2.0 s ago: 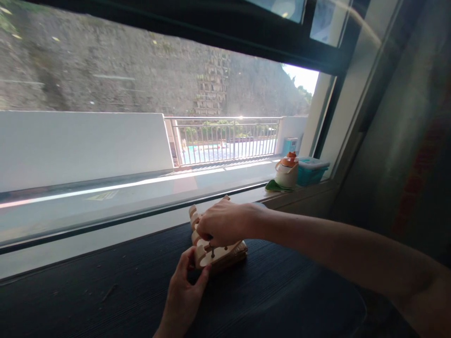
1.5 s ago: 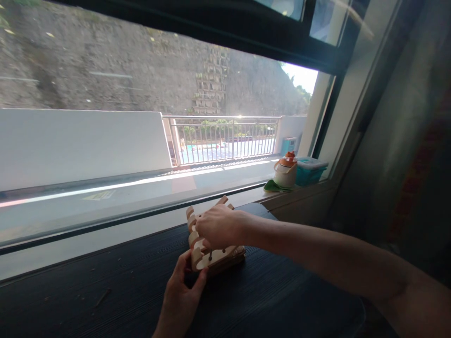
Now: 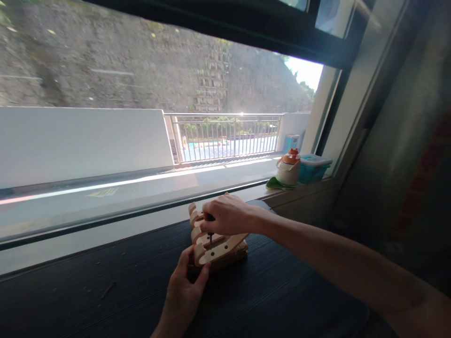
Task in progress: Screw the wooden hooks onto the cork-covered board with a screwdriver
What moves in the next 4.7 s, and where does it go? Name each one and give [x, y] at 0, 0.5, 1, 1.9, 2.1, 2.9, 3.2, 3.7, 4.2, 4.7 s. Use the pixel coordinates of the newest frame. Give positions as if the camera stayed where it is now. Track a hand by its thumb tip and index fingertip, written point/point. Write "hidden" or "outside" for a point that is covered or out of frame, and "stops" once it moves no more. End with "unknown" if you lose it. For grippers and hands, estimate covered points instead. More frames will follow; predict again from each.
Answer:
small black-handled screwdriver: [210, 227] [214, 233] [212, 235] [209, 236] [210, 236] [213, 230] [212, 230] [211, 233] [211, 237] [211, 243]
right hand: [202, 223]/[207, 222] [208, 229]/[213, 226] [206, 232]/[211, 229] [200, 229]/[204, 228] [201, 224]/[208, 224] [209, 223]/[210, 223] [207, 227]/[210, 225] [204, 223]/[211, 219] [199, 227]/[204, 227] [202, 232]/[206, 231]

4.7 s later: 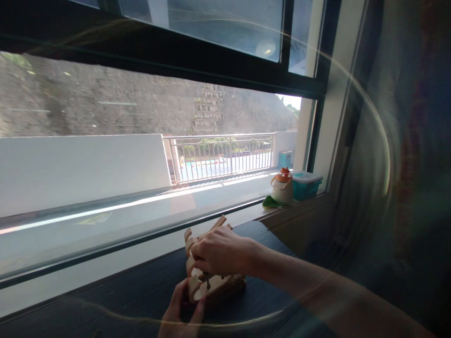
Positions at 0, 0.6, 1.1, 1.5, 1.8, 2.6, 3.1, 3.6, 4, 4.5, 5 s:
right hand: [197, 263]/[201, 261] [199, 270]/[203, 266] [198, 264]/[201, 256] [201, 266]/[201, 263] [197, 259]/[202, 254] [198, 255]/[201, 254] [197, 263]/[201, 258] [202, 271]/[200, 266] [198, 255]/[205, 253] [200, 261]/[201, 259] [198, 248]/[205, 250]

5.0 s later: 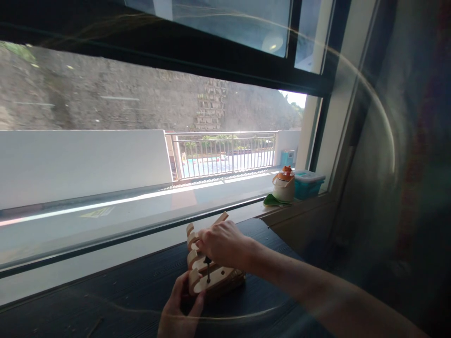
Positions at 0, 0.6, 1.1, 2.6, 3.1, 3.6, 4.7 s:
small black-handled screwdriver: [208, 261] [208, 262] [207, 268] [208, 270] [207, 265] [206, 269] [207, 264]
right hand: [198, 243]/[206, 245] [201, 246]/[207, 247] [202, 263]/[202, 259] [203, 263]/[204, 258] [197, 252]/[205, 250] [196, 257]/[203, 254] [196, 249]/[205, 248]

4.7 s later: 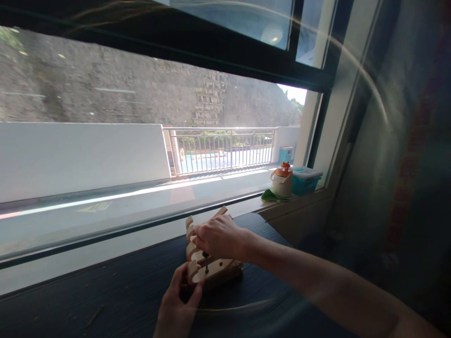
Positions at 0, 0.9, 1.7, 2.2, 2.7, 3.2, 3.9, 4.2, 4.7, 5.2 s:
small black-handled screwdriver: [206, 255] [206, 252] [211, 251] [209, 248] [227, 248] [224, 255] [208, 258] [210, 261] [211, 257] [208, 269]
right hand: [195, 240]/[204, 240] [200, 246]/[202, 241] [204, 242]/[205, 238] [202, 231]/[209, 234] [219, 242]/[227, 246] [218, 248]/[225, 252] [197, 246]/[204, 248] [202, 268]/[204, 260] [205, 260]/[209, 250] [203, 264]/[204, 258]

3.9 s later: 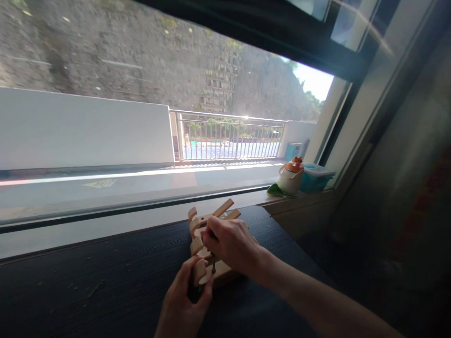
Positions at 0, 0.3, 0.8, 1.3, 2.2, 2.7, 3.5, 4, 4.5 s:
small black-handled screwdriver: [213, 248] [215, 251] [216, 246] [213, 259] [213, 255] [213, 263] [215, 260] [213, 256] [213, 260]
right hand: [203, 234]/[209, 237] [207, 258]/[209, 249] [211, 250]/[214, 239] [208, 254]/[209, 247] [206, 248]/[207, 244] [204, 258]/[203, 253] [213, 261]/[216, 257] [206, 254]/[208, 239] [204, 254]/[209, 248]

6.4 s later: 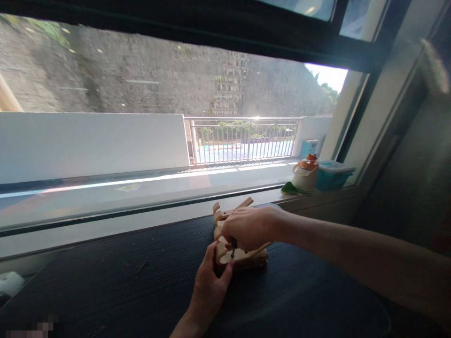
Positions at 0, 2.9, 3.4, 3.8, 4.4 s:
small black-handled screwdriver: [233, 244] [230, 248] [237, 225] [233, 237] hidden
right hand: [238, 245]/[235, 246] [227, 235]/[227, 234] [233, 231]/[237, 230] [229, 240]/[236, 239] [233, 250]/[232, 250]

